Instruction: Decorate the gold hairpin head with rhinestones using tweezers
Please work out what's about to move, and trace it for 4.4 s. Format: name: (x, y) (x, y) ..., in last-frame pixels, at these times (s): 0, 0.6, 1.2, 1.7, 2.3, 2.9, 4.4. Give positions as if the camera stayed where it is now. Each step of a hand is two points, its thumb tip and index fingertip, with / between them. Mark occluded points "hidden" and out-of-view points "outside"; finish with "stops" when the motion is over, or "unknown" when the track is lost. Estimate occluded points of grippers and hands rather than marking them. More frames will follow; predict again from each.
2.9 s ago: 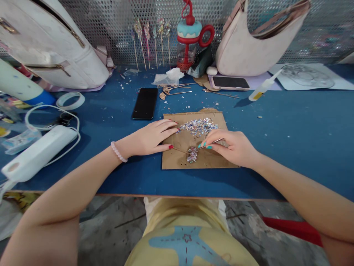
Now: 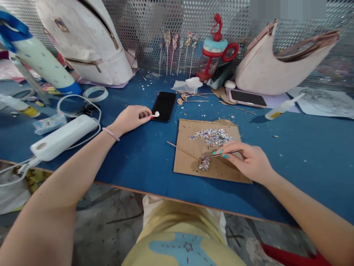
gold hairpin with rhinestone head: (200, 160) (200, 160) (200, 160) (199, 159) (199, 160) (197, 153) (197, 151)
metal tweezers: (225, 154) (226, 153) (228, 144) (228, 140) stops
left hand: (151, 118)/(151, 117) (149, 115)/(150, 111) (168, 139)/(171, 134) (171, 144)/(171, 142) (171, 144)/(171, 144) (169, 139)/(168, 140) (168, 140)/(167, 139)
right hand: (224, 152)/(222, 154) (224, 152)/(222, 153) (226, 144)/(223, 143) (227, 141)/(224, 138) (228, 140)/(225, 139) stops

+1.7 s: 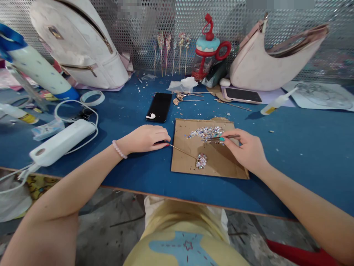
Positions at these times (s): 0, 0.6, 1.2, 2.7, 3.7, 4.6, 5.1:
gold hairpin with rhinestone head: (196, 158) (196, 159) (194, 152) (194, 150) stops

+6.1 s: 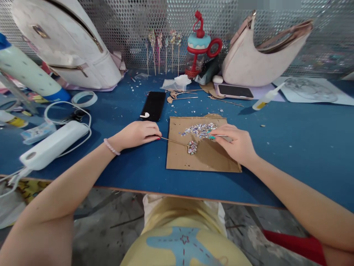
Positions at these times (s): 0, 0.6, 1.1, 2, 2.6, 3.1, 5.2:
metal tweezers: (215, 135) (218, 132) (219, 132) (222, 130) stops
left hand: (159, 138)/(160, 137) (158, 138)/(159, 138) (158, 138)/(159, 138) (158, 138)/(159, 138) (158, 138)/(159, 138) (147, 119)/(150, 120) unknown
right hand: (214, 135)/(208, 135) (217, 131)/(211, 132) (218, 131)/(212, 132) (221, 131)/(216, 130) stops

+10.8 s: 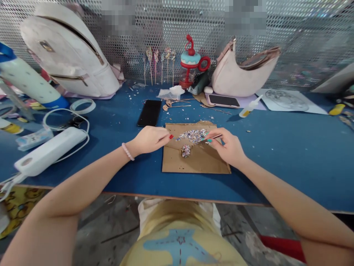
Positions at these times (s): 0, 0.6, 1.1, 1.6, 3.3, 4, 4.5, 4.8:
gold hairpin with rhinestone head: (181, 150) (182, 150) (182, 150) (180, 148) (166, 115) (171, 122) (172, 124) (173, 124)
metal tweezers: (210, 139) (207, 144) (207, 143) (202, 144) (219, 125) (214, 132) (211, 135) (208, 136)
left hand: (173, 136)/(165, 143) (171, 143)/(165, 144) (171, 144)/(166, 145) (172, 148)/(168, 149) (168, 124)/(170, 125) (174, 138)/(174, 138) (175, 141)/(174, 141) (176, 142)/(173, 142)
right hand: (210, 138)/(208, 135) (208, 144)/(200, 137) (204, 147)/(195, 141) (200, 148)/(199, 129) (215, 126)/(233, 108) (209, 133)/(226, 110) unknown

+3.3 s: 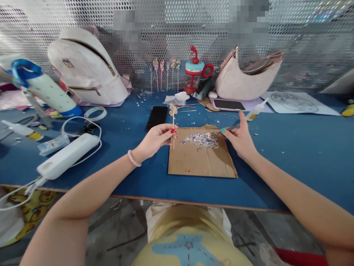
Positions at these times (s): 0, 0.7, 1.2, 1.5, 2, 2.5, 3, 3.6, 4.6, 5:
gold hairpin with rhinestone head: (174, 120) (179, 127) (180, 129) (181, 129) (182, 131) (186, 134) stops
metal tweezers: (226, 129) (221, 136) (218, 138) (216, 140) (217, 143) (217, 142) (217, 141) (219, 140) stops
left hand: (176, 129)/(177, 130) (182, 142)/(181, 143) (183, 145)/(181, 145) (183, 146)/(181, 146) (183, 149)/(182, 147) (184, 153)/(185, 150) (186, 156)/(184, 152) (184, 158)/(190, 132) (183, 154)/(185, 125) (182, 151)/(184, 127)
right hand: (222, 130)/(239, 112) (216, 137)/(232, 114) unknown

